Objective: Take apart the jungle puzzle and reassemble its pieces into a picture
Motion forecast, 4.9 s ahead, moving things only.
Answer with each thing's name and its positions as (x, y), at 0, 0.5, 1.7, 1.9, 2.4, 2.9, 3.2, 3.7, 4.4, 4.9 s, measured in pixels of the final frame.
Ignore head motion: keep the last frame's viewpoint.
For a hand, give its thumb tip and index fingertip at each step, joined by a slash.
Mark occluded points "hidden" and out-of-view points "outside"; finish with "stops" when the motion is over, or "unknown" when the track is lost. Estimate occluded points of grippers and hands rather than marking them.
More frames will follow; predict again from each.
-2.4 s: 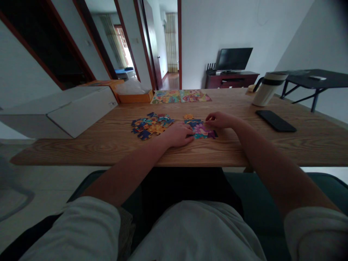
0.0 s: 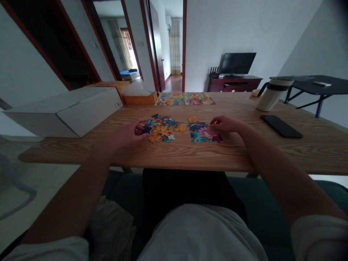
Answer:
dark blue puzzle piece: (142, 129) (137, 138) stops
navy and orange puzzle piece: hidden hidden hidden hidden (157, 130) (154, 147) stops
left hand: (149, 135)/(146, 122) (161, 149)/(159, 138) (163, 132)/(159, 127) (173, 136)/(166, 131) (159, 124)/(161, 122) (159, 135)/(160, 127) (160, 132)/(161, 129) (160, 122)/(161, 118) (159, 127)/(160, 120) (156, 129)/(157, 123)

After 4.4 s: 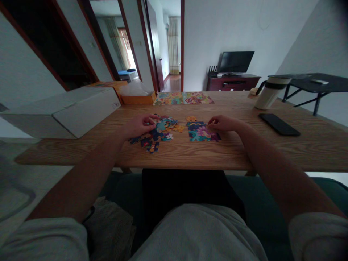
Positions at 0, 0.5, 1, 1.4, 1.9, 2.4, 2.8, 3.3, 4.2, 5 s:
light turquoise puzzle piece: (160, 127) (156, 128) (156, 128) (154, 123) (155, 128) (150, 123) (154, 140) stops
pink flower puzzle piece: hidden hidden hidden hidden hidden hidden hidden hidden (166, 128) (174, 124)
left hand: (157, 127)/(159, 120) (154, 129)/(156, 123) (153, 129)/(154, 123) (153, 125)/(153, 120) (153, 127)/(153, 122) (149, 123)/(146, 120) (155, 134)/(152, 133) (168, 133)/(169, 129) (169, 125)/(166, 126) (173, 119)/(176, 116)

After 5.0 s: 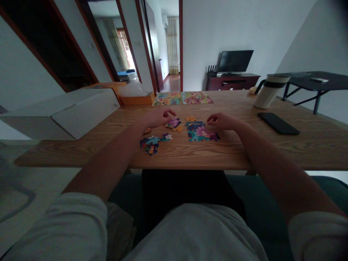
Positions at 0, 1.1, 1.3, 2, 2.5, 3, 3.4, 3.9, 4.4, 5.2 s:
pink flower puzzle piece: (173, 124) (207, 129) (209, 130) (211, 133) (210, 131) stops
left hand: (171, 119)/(175, 117) (205, 129)/(208, 127) (205, 130)/(208, 130) (207, 133)/(210, 134) (205, 131)/(204, 133) (180, 112)/(182, 111) (166, 115)/(169, 111) (168, 119)/(168, 113) (164, 117)/(164, 112) (162, 121)/(165, 118)
right hand: (206, 124)/(207, 124) (208, 127)/(209, 128) (208, 127)/(210, 127) (210, 130)/(211, 128) (212, 129)/(212, 128) (210, 125)/(209, 123) (213, 123)/(212, 122) (214, 124)/(216, 121) stops

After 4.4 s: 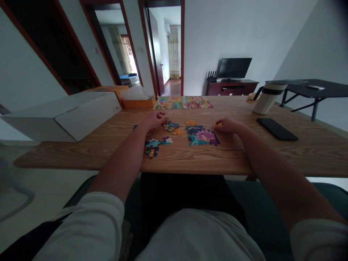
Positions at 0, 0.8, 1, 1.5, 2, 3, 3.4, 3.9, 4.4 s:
teal patterned puzzle piece: (218, 125) (219, 125) (218, 125) (219, 125) (219, 125) (212, 121) (211, 126) (212, 133) (216, 136)
left hand: (165, 120)/(165, 116) (163, 124)/(166, 122) (158, 120)/(161, 116) (147, 124)/(146, 121) (148, 124)/(147, 122) stops
right hand: (214, 128)/(216, 126) (214, 128)/(216, 126) (214, 128)/(216, 126) (214, 129)/(217, 127) (214, 125)/(216, 124) (212, 122)/(214, 120) (213, 124)/(213, 123) (210, 131)/(207, 126) (213, 135)/(209, 128)

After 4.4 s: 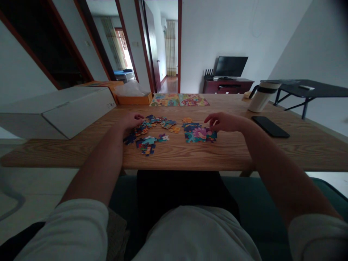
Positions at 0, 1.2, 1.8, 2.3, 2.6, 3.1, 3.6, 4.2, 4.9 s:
teal patterned puzzle piece: (212, 134) (213, 149) (210, 149) (212, 160) stops
light turquoise puzzle piece: (149, 141) (149, 141) (149, 141) (149, 141) (146, 146) (138, 140) (135, 138) (137, 140) (139, 144)
left hand: (145, 122)/(144, 120) (146, 122)/(145, 120) (145, 121)/(145, 119) (152, 138)/(152, 132) (149, 151)/(149, 144) (136, 143)/(135, 141) (129, 141)/(127, 137) (132, 142)/(130, 139) (136, 147)/(136, 145)
right hand: (209, 132)/(205, 126) (217, 153)/(214, 149) (210, 167)/(206, 156) (216, 168)/(210, 163) (216, 165)/(212, 160) stops

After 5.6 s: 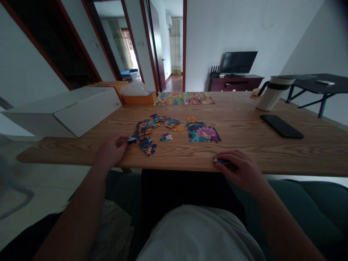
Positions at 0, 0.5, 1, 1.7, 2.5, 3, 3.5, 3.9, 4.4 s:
green and magenta puzzle piece: hidden hidden hidden (167, 125) (165, 124) (164, 121) (162, 110) stops
left hand: (126, 141)/(128, 140) (135, 139)/(137, 136) (170, 119)/(168, 111) (169, 129)/(170, 120) (163, 129)/(164, 120) (165, 126)/(165, 117) (165, 118)/(163, 107) (163, 117)/(162, 105) (163, 117)/(161, 104)

